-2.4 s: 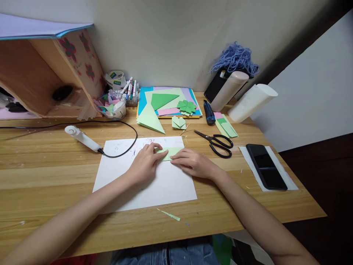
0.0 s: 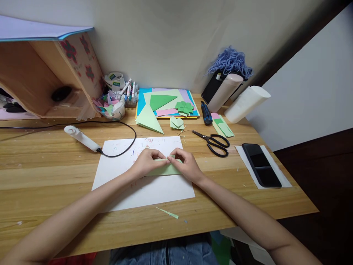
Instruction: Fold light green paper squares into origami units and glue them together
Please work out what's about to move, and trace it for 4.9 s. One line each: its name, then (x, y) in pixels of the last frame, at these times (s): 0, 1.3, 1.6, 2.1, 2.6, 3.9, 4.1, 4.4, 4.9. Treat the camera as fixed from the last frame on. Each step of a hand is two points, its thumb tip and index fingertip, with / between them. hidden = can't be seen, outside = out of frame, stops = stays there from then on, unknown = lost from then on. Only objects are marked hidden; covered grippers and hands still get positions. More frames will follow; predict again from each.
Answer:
light green origami unit: (166, 168) (167, 164) (167, 165) (168, 165) (167, 166) (170, 171) (169, 174) (168, 175) (169, 172)
right hand: (170, 158)/(170, 161) (170, 158)/(168, 158) (169, 158)/(168, 159) (170, 158)/(170, 159) (170, 158)/(169, 160) (174, 162)/(172, 162) (173, 168)/(172, 166) (174, 169)/(173, 168) (174, 164)/(174, 166)

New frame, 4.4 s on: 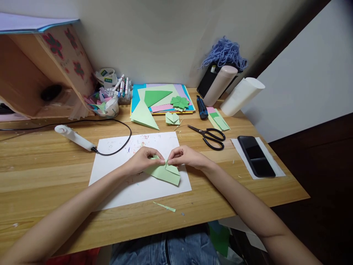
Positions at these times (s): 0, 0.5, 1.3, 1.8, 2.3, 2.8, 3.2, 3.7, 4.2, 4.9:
light green origami unit: (164, 171) (164, 168) (165, 168) (165, 163) (163, 159) (163, 161) (163, 161) (163, 163) (162, 166) (163, 159)
left hand: (165, 162)/(165, 164) (164, 158)/(164, 161) (164, 159)/(163, 161) (165, 157)/(161, 149) (162, 151)/(160, 145) (160, 150)/(158, 158) (161, 153)/(161, 155) (161, 155)/(156, 161) (160, 157)/(159, 162) (162, 154)/(160, 156)
right hand: (169, 164)/(169, 164) (169, 159)/(169, 161) (167, 157)/(168, 160) (166, 154)/(167, 158) (164, 151)/(164, 152) (165, 153)/(167, 155) (165, 154)/(166, 155) (165, 155)/(166, 156) (165, 157)/(164, 158) (166, 152)/(166, 153)

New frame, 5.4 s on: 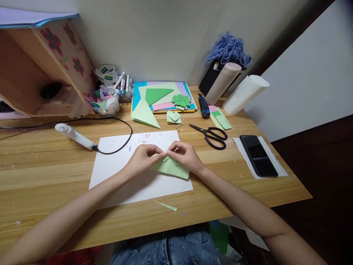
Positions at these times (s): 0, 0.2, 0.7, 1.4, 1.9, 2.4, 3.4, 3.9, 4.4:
light green origami unit: (168, 166) (168, 164) (163, 161) (165, 168) (163, 162) (158, 161) (159, 163) (159, 164) (160, 161)
left hand: (166, 155)/(165, 158) (165, 154)/(164, 158) (164, 153)/(163, 152) (164, 150)/(162, 159) (164, 150)/(167, 153) (163, 150)/(159, 145) (166, 155)/(162, 146) (165, 158)/(163, 145) (165, 157)/(164, 144)
right hand: (167, 153)/(169, 155) (168, 150)/(168, 153) (170, 150)/(172, 152) (170, 153)/(162, 150) (176, 149)/(163, 147) (169, 154)/(170, 155) (168, 158)/(170, 159) (168, 154)/(168, 156) (167, 150)/(171, 154)

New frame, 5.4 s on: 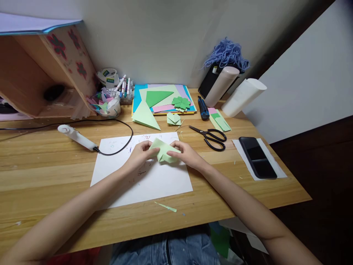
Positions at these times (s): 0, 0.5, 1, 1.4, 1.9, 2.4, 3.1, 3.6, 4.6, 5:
light green origami unit: (164, 151) (165, 148) (163, 151) (162, 152) (162, 153) (161, 153) (163, 153) (164, 154) (165, 161) (166, 165)
left hand: (160, 150)/(157, 152) (164, 151)/(165, 152) (163, 149)/(165, 153) (165, 150)/(166, 154) (163, 150)/(166, 152) (162, 149)/(164, 153) (162, 149)/(165, 153) (163, 150)/(165, 156) (166, 156)/(161, 166) (166, 157)/(157, 167)
right hand: (168, 153)/(168, 152) (172, 143)/(172, 143) (173, 150)/(164, 144) (174, 150)/(164, 145) (173, 150)/(163, 146) (172, 151)/(163, 144) (168, 151)/(171, 154) (168, 150)/(172, 154) (168, 152)/(170, 155) (167, 154)/(170, 156)

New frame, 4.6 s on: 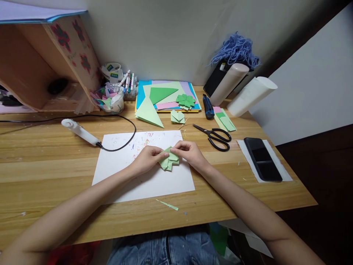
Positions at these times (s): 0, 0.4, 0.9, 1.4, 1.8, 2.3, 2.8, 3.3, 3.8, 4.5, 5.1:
light green origami unit: (168, 159) (169, 163) (166, 159) (167, 159) (167, 162) (167, 161) (192, 112) (183, 113) stops
light green paper square: (148, 113) (148, 113) (148, 113) (148, 113) (148, 113) (148, 113) (148, 113) (148, 113) (142, 109) (142, 112) (148, 101)
left hand: (169, 154)/(164, 164) (170, 155)/(160, 165) (167, 152)/(160, 162) (169, 154)/(162, 163) (169, 157)/(163, 164) (169, 155)/(162, 163) (156, 140)/(158, 137) (152, 140)/(154, 138) (151, 142)/(153, 140) stops
right hand: (172, 150)/(174, 153) (171, 152)/(173, 154) (169, 158)/(175, 162) (170, 155)/(173, 164) (169, 153)/(178, 161) (170, 152)/(175, 160) (193, 111)/(194, 122) (177, 113)/(177, 113) (156, 117)/(156, 117) (156, 117)/(155, 119) (156, 100)/(162, 107)

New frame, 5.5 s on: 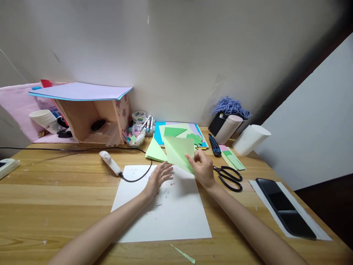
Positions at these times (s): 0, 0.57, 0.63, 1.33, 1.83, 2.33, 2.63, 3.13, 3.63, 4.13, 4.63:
light green paper square: (179, 152) (178, 176) (176, 175) (176, 171) (179, 171) (186, 165) (182, 169) (180, 179) (182, 178) stops
left hand: (160, 165)/(169, 164) (171, 171)/(172, 167) (170, 169)/(171, 166) (172, 175)/(173, 172) (160, 161)/(174, 168) (162, 164)/(166, 163) (164, 166)/(165, 155) (174, 177)/(175, 173) (175, 176)/(171, 186) stops
right hand: (188, 155)/(195, 162) (192, 173)/(186, 167) (194, 174)/(185, 174) (188, 176)/(184, 178) (190, 172)/(188, 172) (196, 167)/(193, 165) (193, 170)/(190, 170) (189, 172)/(189, 172) (191, 169)/(193, 174) (191, 170)/(191, 168) (191, 170)/(193, 172)

